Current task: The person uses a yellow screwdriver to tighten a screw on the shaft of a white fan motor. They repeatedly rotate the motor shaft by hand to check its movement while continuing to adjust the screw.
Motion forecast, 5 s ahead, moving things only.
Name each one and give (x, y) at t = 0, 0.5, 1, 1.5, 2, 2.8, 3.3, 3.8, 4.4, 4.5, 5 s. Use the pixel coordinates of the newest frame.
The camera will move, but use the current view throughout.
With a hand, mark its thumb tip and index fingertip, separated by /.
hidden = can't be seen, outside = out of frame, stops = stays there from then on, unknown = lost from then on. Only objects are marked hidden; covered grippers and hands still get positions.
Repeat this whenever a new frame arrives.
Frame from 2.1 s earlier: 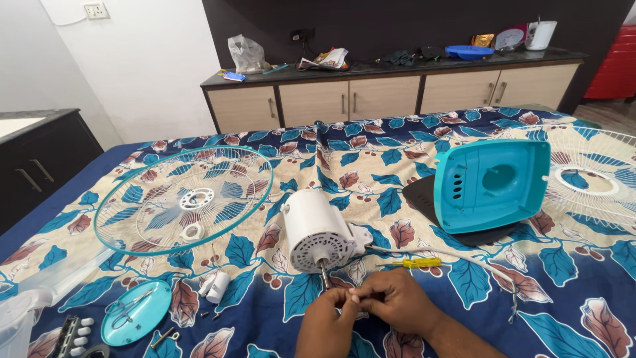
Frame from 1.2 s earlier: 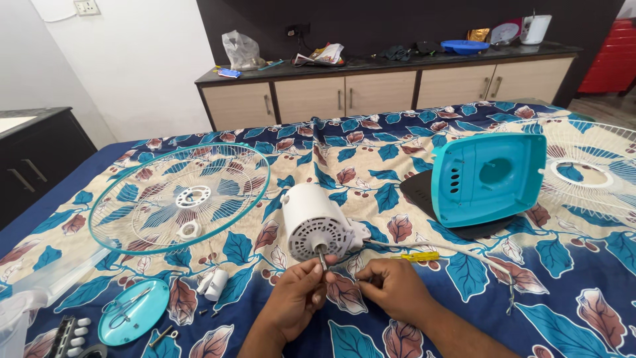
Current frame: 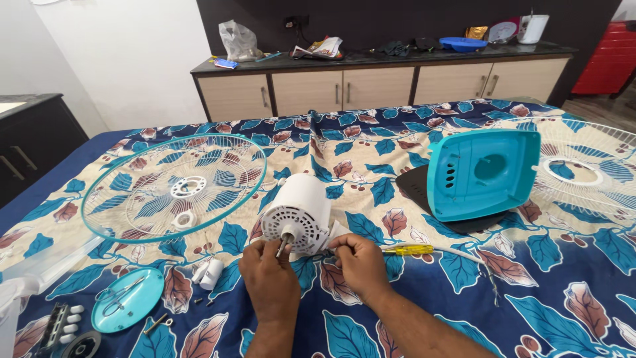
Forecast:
white fan motor: (298, 214) (301, 215) (309, 223) (307, 222) (302, 223) (304, 221) (307, 215) (308, 220) (297, 216) (295, 218) (303, 216)
left hand: (289, 246)/(280, 241) (299, 244)/(276, 214) (312, 251)/(266, 222) (307, 260)/(317, 244) (305, 256)/(307, 251) (314, 258)/(316, 253) (312, 249)/(315, 244) (318, 251)/(277, 219) (307, 228)/(284, 223) (297, 231)/(283, 227) (315, 238)/(282, 223)
right hand: (341, 249)/(330, 249) (321, 267)/(333, 223) (332, 257)/(349, 212) (334, 259)/(341, 217) (325, 259)/(335, 219) (333, 261)/(341, 215) (326, 257)/(328, 235) (342, 240)/(345, 235) (342, 239)/(345, 233) (340, 240)/(343, 236) (331, 249)/(334, 248)

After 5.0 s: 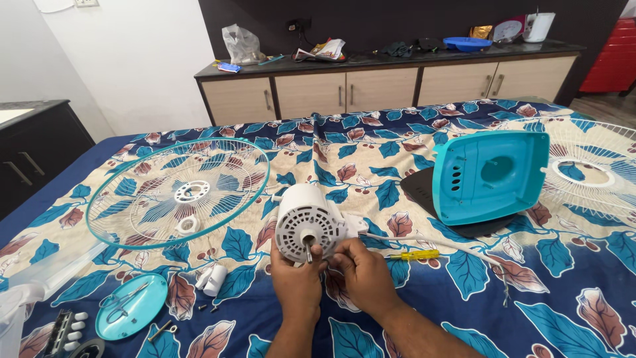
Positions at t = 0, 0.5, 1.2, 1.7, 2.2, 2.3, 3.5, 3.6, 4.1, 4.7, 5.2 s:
white fan motor: (306, 221) (310, 220) (313, 217) (310, 222) (308, 223) (307, 222) (286, 223) (286, 223) (294, 223) (302, 225) (304, 226)
left hand: (318, 243)/(285, 228) (319, 250)/(272, 224) (318, 247)/(316, 238) (315, 245)/(315, 240) (316, 247)/(317, 240) (317, 245)/(316, 239) (287, 239)/(282, 236) (287, 239)/(282, 236) (301, 239)/(293, 236) (317, 247)/(299, 230) (323, 251)/(300, 253)
right hand: (335, 254)/(338, 253) (341, 247)/(344, 248) (327, 276)/(327, 267) (347, 241)/(350, 238) (361, 227)/(356, 228) (361, 226)/(356, 228) (346, 228)/(339, 217) (340, 226)/(332, 210) (314, 255)/(307, 203) (320, 258)/(326, 208) (325, 257)/(328, 212)

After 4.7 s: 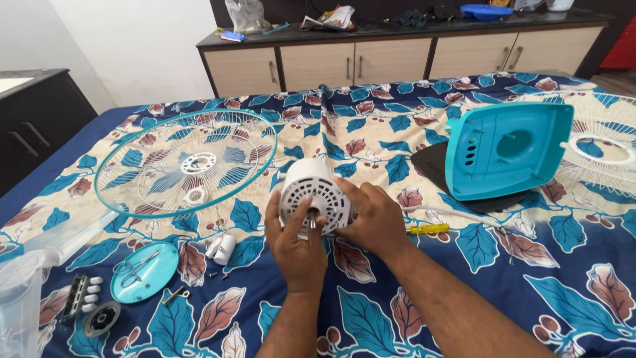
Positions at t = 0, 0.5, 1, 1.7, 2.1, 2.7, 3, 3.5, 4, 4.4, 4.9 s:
white fan motor: (312, 195) (314, 196) (315, 201) (313, 198) (311, 198) (317, 194) (321, 194) (320, 194) (320, 199) stops
left hand: (327, 216)/(309, 199) (333, 220)/(309, 223) (328, 221)/(312, 227) (317, 213)/(308, 215) (314, 208)/(307, 213) (331, 212)/(309, 207) (322, 215)/(322, 194) (322, 209)/(321, 200) (321, 205)/(326, 199) (323, 201)/(321, 195) (325, 197)/(322, 193)
right hand: (329, 228)/(337, 178) (333, 227)/(338, 183) (338, 238)/(339, 188) (332, 236)/(336, 181) (328, 240)/(337, 178) (333, 228)/(344, 182) (333, 225)/(345, 178) (334, 228)/(345, 179) (333, 232)/(343, 179) (346, 227)/(361, 188) (364, 225)/(350, 222)

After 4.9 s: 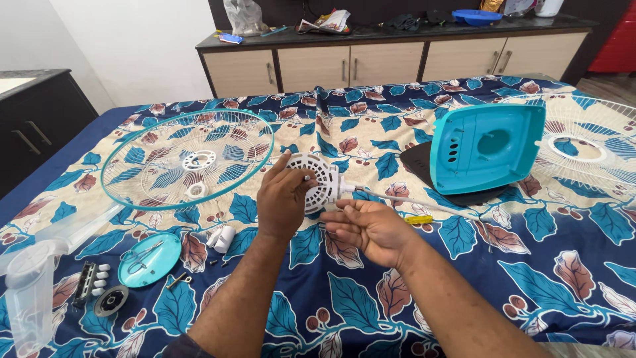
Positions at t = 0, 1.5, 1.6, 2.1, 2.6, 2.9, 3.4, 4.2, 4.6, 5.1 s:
yellow screwdriver: (416, 220) (416, 220) (416, 220) (416, 220) (416, 220) (416, 220) (416, 220) (416, 220) (407, 218) (366, 196)
small metal screw: (338, 209) (326, 178) (322, 183) (313, 184) (315, 184) (315, 184) hidden hidden hidden hidden
right hand: (350, 206)/(337, 204) (328, 182)/(326, 177) (325, 183)/(324, 177) (317, 189)/(319, 182) (315, 191)/(319, 183) (315, 188)/(321, 182) (314, 186)/(321, 181) (343, 179)/(344, 173) (418, 230)/(413, 215) (368, 209)/(367, 201)

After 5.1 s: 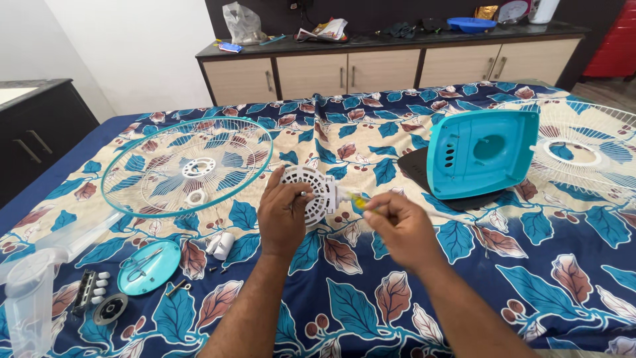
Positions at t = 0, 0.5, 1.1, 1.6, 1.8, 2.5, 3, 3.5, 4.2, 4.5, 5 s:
yellow screwdriver: (364, 204) (342, 206) (335, 202) (339, 207) (342, 221) (345, 253) (343, 254) (344, 251) (345, 240) (339, 239) (342, 244)
left hand: (311, 192)/(308, 191) (312, 194)/(308, 191) (314, 195)/(310, 193) (314, 201)/(315, 200) (315, 209)/(319, 206) (325, 235)/(327, 225) (314, 236)/(305, 231) (358, 267)/(329, 250) (326, 234)/(331, 245) stops
right hand: (367, 217)/(366, 209) (339, 212)/(344, 200) (330, 207)/(343, 181) (335, 210)/(345, 198) (333, 230)/(356, 223) (346, 244)/(339, 256) (347, 243)/(338, 251) (345, 239)/(337, 258) (343, 246)/(352, 243) (341, 236)/(334, 247) (346, 231)/(337, 242)

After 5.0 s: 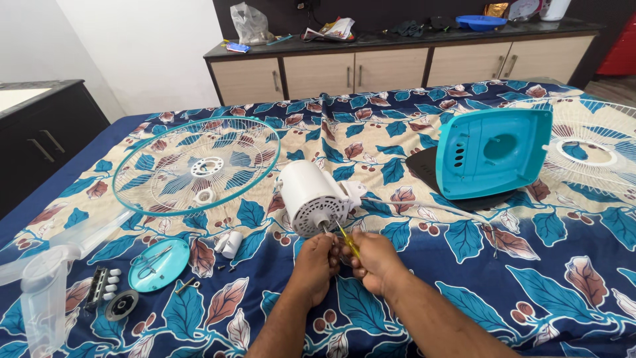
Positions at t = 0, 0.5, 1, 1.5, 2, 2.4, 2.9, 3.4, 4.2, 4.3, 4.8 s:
yellow screwdriver: (350, 243) (351, 245) (346, 233) (344, 231) (343, 232) (352, 241) (343, 232) (345, 243) (337, 227) stops
right hand: (354, 231)/(345, 241) (352, 235)/(345, 244) (345, 241)/(343, 242) (350, 236)/(353, 239) (347, 235)/(346, 253) (352, 229)/(346, 244) (345, 236)/(345, 248) (348, 238)/(343, 246) (342, 234)/(337, 240) stops

